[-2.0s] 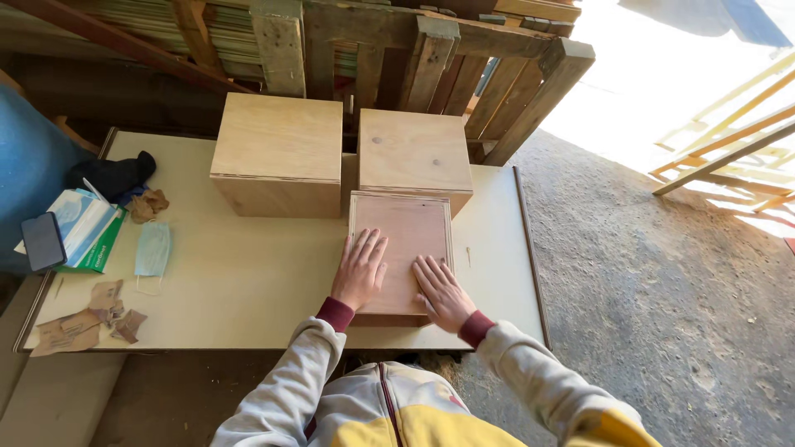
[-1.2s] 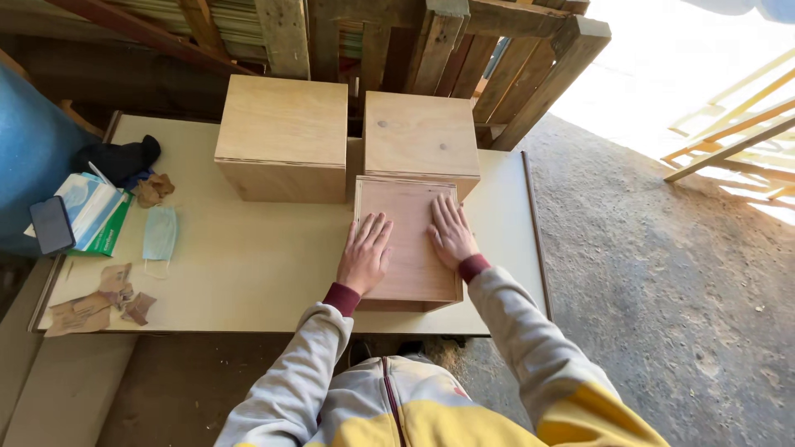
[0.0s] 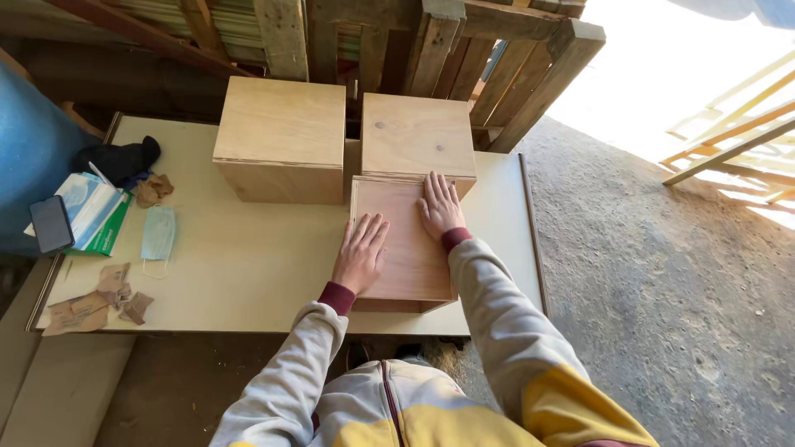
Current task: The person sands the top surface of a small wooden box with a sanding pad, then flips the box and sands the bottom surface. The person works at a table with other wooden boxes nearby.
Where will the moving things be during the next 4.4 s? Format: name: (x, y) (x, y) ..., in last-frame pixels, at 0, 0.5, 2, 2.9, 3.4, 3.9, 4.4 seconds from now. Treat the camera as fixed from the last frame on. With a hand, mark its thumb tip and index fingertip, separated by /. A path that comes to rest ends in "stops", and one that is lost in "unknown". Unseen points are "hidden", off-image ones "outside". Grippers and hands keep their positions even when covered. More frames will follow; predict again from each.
left hand: (386, 250)/(388, 223) (387, 250)/(390, 224) (390, 251)/(392, 224) (388, 252)/(391, 226) (385, 248)/(385, 222) (381, 245)/(363, 216) (379, 245)/(362, 216)
right hand: (417, 200)/(424, 175) (421, 288)/(421, 259) (425, 302)/(425, 270) (415, 209)/(425, 184) (412, 299)/(405, 266) (382, 210)/(380, 181) (391, 229)/(388, 201)

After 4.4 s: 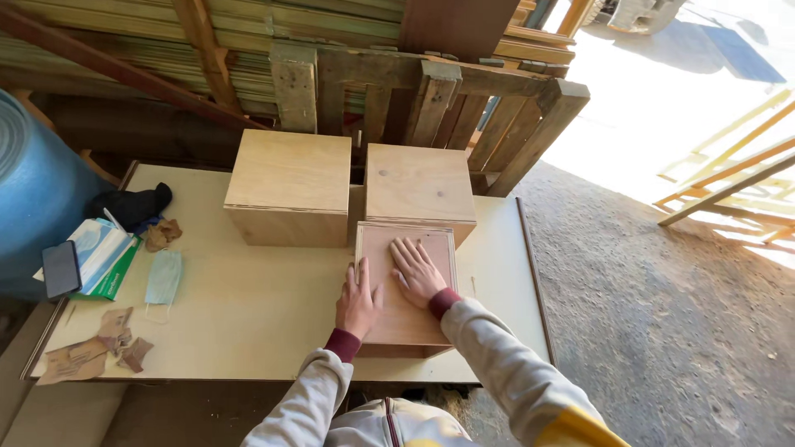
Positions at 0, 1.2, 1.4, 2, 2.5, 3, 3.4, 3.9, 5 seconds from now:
small sanding pad: hidden hidden hidden hidden (418, 248) (414, 257) (424, 311) (411, 252) (421, 306)
right hand: (391, 271)/(388, 243) (384, 239)/(388, 214) (385, 254)/(388, 228) (408, 334)/(407, 301) (395, 263)/(398, 237) (390, 272)/(392, 246) (403, 339)/(401, 306) (387, 270)/(389, 242) (399, 335)/(399, 301)

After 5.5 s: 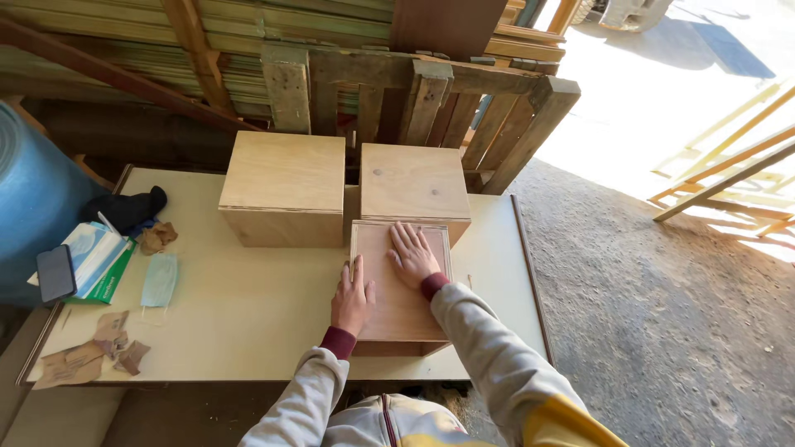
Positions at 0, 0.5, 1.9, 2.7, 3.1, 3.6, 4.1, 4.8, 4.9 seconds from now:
small pinkish plywood box: (400, 287) (400, 287) (472, 292) (418, 288) (386, 291) (392, 298) stops
small sanding pad: (410, 238) (412, 256) hidden hidden hidden (439, 295) (440, 308) (435, 251) (436, 259)
left hand: (370, 284)/(359, 256) (372, 284)/(358, 256) (454, 285)/(419, 270) (380, 285)/(355, 276) (354, 276)/(331, 261) (342, 284)/(326, 268) (370, 297)/(356, 272) (377, 305)/(355, 276) (378, 304)/(356, 275)
right hand: (387, 251)/(389, 226) (390, 271)/(391, 245) (521, 280)/(506, 284) (452, 283)/(452, 266) (429, 293)/(439, 275) (431, 291)/(444, 274) (428, 320)/(433, 296) (421, 258)/(429, 236) (423, 269)/(429, 245)

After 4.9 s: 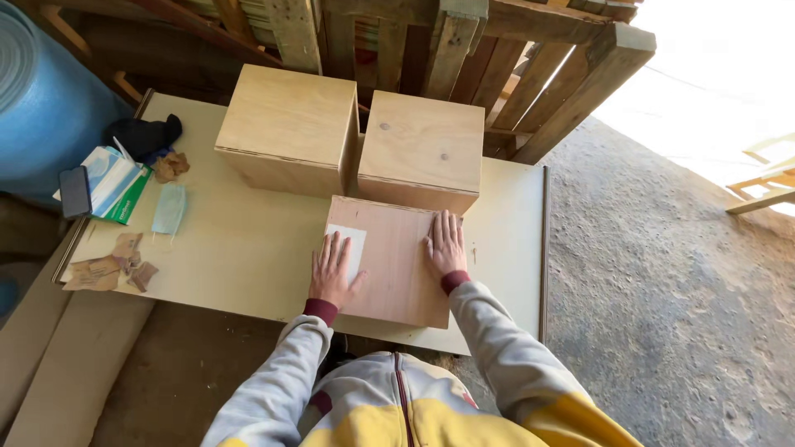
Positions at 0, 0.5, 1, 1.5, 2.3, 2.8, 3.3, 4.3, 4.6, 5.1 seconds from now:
small sanding pad: (441, 230) (440, 301) (447, 222) (439, 274) (445, 231) (437, 277) (433, 280) (431, 317) (436, 285) (442, 226)
left hand: (366, 271)/(349, 237) (369, 271)/(351, 235) (364, 280)/(352, 250) (353, 284)/(347, 256) (364, 269)/(359, 241) stops
right hand: (425, 238)/(437, 213) (421, 318)/(429, 288) (429, 227)/(443, 204) (421, 284)/(434, 258) (422, 236)/(440, 214) (420, 284)/(429, 260) (416, 289)/(425, 265) (413, 330)/(420, 302) (417, 296)/(426, 271) (423, 232)/(434, 210)

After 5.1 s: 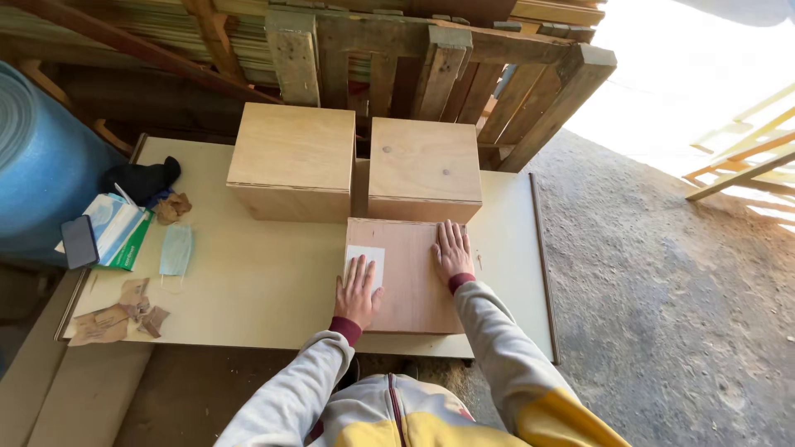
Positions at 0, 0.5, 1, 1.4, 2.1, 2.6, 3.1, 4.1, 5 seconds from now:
small sanding pad: (450, 237) (453, 288) (450, 314) (451, 303) (441, 296) (437, 306) (442, 289) (452, 318) (434, 301)
left hand: (381, 286)/(375, 261) (382, 288)/(374, 263) (380, 285)/(374, 260) (381, 287)/(375, 261) (433, 324)/(428, 316) (424, 337)/(432, 344) (384, 302)/(383, 305) (384, 285)/(379, 261) (379, 286)/(373, 262)
right hand: (432, 245)/(440, 223) (437, 297)/(447, 273) (433, 326)/(438, 300) (433, 313)/(439, 288) (422, 305)/(431, 283) (421, 313)/(432, 291) (422, 298)/(434, 275) (434, 331)/(438, 304) (418, 320)/(417, 291)

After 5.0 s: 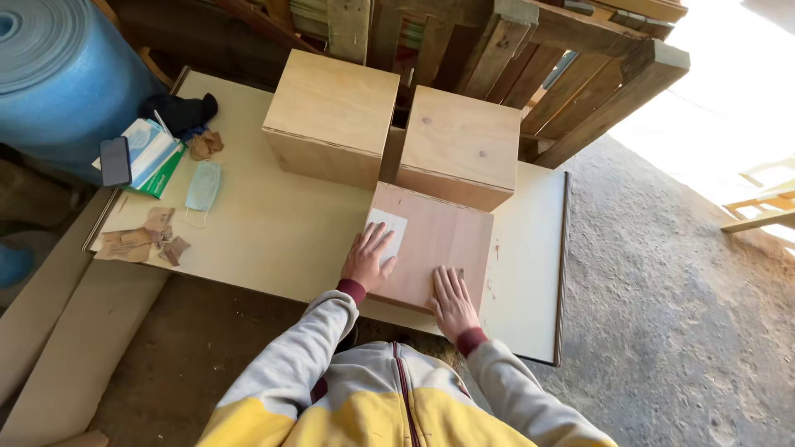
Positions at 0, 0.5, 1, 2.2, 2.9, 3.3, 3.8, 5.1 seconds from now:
small sanding pad: (447, 282) (451, 264) (429, 206) (397, 191) (445, 266) (400, 209) (404, 212) (419, 213)
left hand: (395, 257)/(394, 232) (396, 257)/(394, 232) (395, 258)/(394, 230) (394, 253)/(383, 223) stops
right hand: (428, 297)/(432, 269) (433, 283)/(436, 254) (410, 220)/(414, 193) (382, 209)/(378, 183) (435, 292)/(430, 263) (390, 231)/(382, 205) (394, 231)/(387, 205) (406, 229)/(401, 204)

